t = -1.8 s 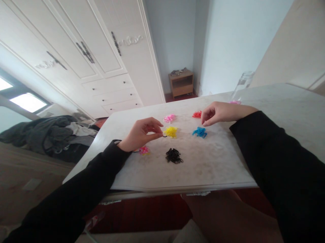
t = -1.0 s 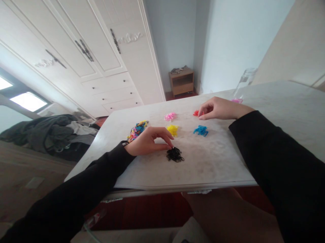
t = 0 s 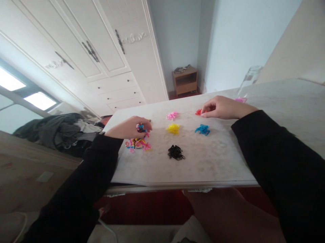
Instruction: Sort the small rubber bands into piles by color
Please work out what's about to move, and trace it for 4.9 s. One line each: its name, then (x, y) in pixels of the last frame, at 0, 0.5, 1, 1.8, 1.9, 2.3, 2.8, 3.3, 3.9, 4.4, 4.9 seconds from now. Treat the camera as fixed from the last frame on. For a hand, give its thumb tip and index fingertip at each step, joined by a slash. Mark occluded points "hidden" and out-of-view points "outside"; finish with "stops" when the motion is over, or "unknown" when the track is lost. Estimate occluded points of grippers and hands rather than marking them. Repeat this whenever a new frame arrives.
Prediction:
left hand: (144, 133)/(150, 132) (147, 137)/(153, 134) (149, 134)/(151, 132) (145, 141)/(153, 134) (145, 140)/(153, 133) (151, 136)/(155, 125) (146, 144)/(154, 132) (145, 140)/(154, 131) (145, 139)/(153, 130) (147, 135)/(153, 125) (146, 135)/(152, 125)

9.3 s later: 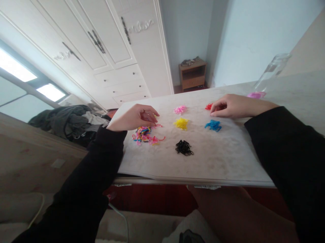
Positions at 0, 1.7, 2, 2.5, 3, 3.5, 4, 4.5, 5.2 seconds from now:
pink rubber band: (159, 126) (165, 137) (158, 128) (163, 123) (171, 123) (181, 113) hidden hidden hidden
red rubber band: (163, 138) (165, 138) (158, 129) (163, 125) (170, 125) (170, 124) (172, 123) (174, 124) (214, 93)
left hand: (155, 127)/(158, 119) (165, 138)/(168, 139) (156, 129)/(159, 130) (164, 126)/(164, 120) (173, 129)/(170, 121) (172, 125)/(169, 119) (173, 125)/(170, 119) (175, 128)/(172, 122) (173, 124)/(167, 120)

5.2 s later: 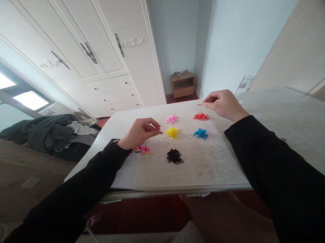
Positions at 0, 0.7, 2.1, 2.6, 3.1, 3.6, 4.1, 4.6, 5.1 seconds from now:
yellow rubber band: hidden hidden hidden hidden hidden hidden (149, 123) (150, 118) (155, 119)
left hand: (164, 133)/(159, 130) (160, 131)/(157, 128) (147, 120)/(146, 122) (146, 123)/(146, 125) (146, 123)/(145, 126) (147, 122)/(146, 124) (150, 124)/(148, 124) (151, 120)/(149, 118) (155, 122)/(154, 119)
right hand: (203, 105)/(202, 106) (205, 111)/(204, 112) (211, 108)/(209, 108) (212, 109)/(209, 110) (210, 111)/(207, 112) (209, 112)/(206, 113) stops

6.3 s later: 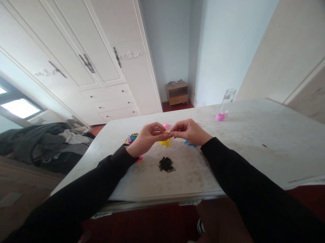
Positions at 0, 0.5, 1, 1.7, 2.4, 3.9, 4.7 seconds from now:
black rubber band: (169, 134) (167, 151) (173, 161) stops
yellow rubber band: (168, 134) (165, 131) (165, 131) (168, 137) (166, 133) (159, 134) hidden
left hand: (170, 136)/(164, 133) (166, 129)/(159, 129) (168, 132)/(162, 131) (171, 138)/(165, 134) (167, 135)/(162, 134) (163, 137)/(166, 135) (165, 141)/(167, 135)
right hand: (168, 136)/(170, 135) (169, 150)/(168, 150) (171, 138)/(171, 138) (168, 140)/(166, 138) (171, 133)/(170, 134) (176, 134)/(175, 137) (176, 133)/(175, 137)

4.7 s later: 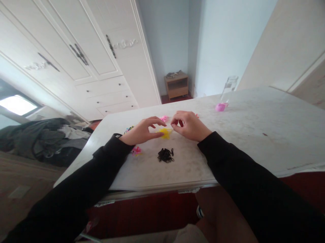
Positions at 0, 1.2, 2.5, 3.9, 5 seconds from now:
blue rubber band: hidden (145, 127) (164, 131) (186, 123) hidden
black rubber band: hidden (144, 132) (163, 132) (171, 150) (175, 154)
left hand: (163, 133)/(166, 127) (144, 127)/(143, 128) (166, 132)/(162, 132) (170, 154)/(178, 151) (140, 118)/(139, 119)
right hand: (174, 125)/(173, 128) (177, 123)/(176, 126) (165, 133)/(166, 133) (190, 120)/(191, 121) (190, 117)/(194, 121)

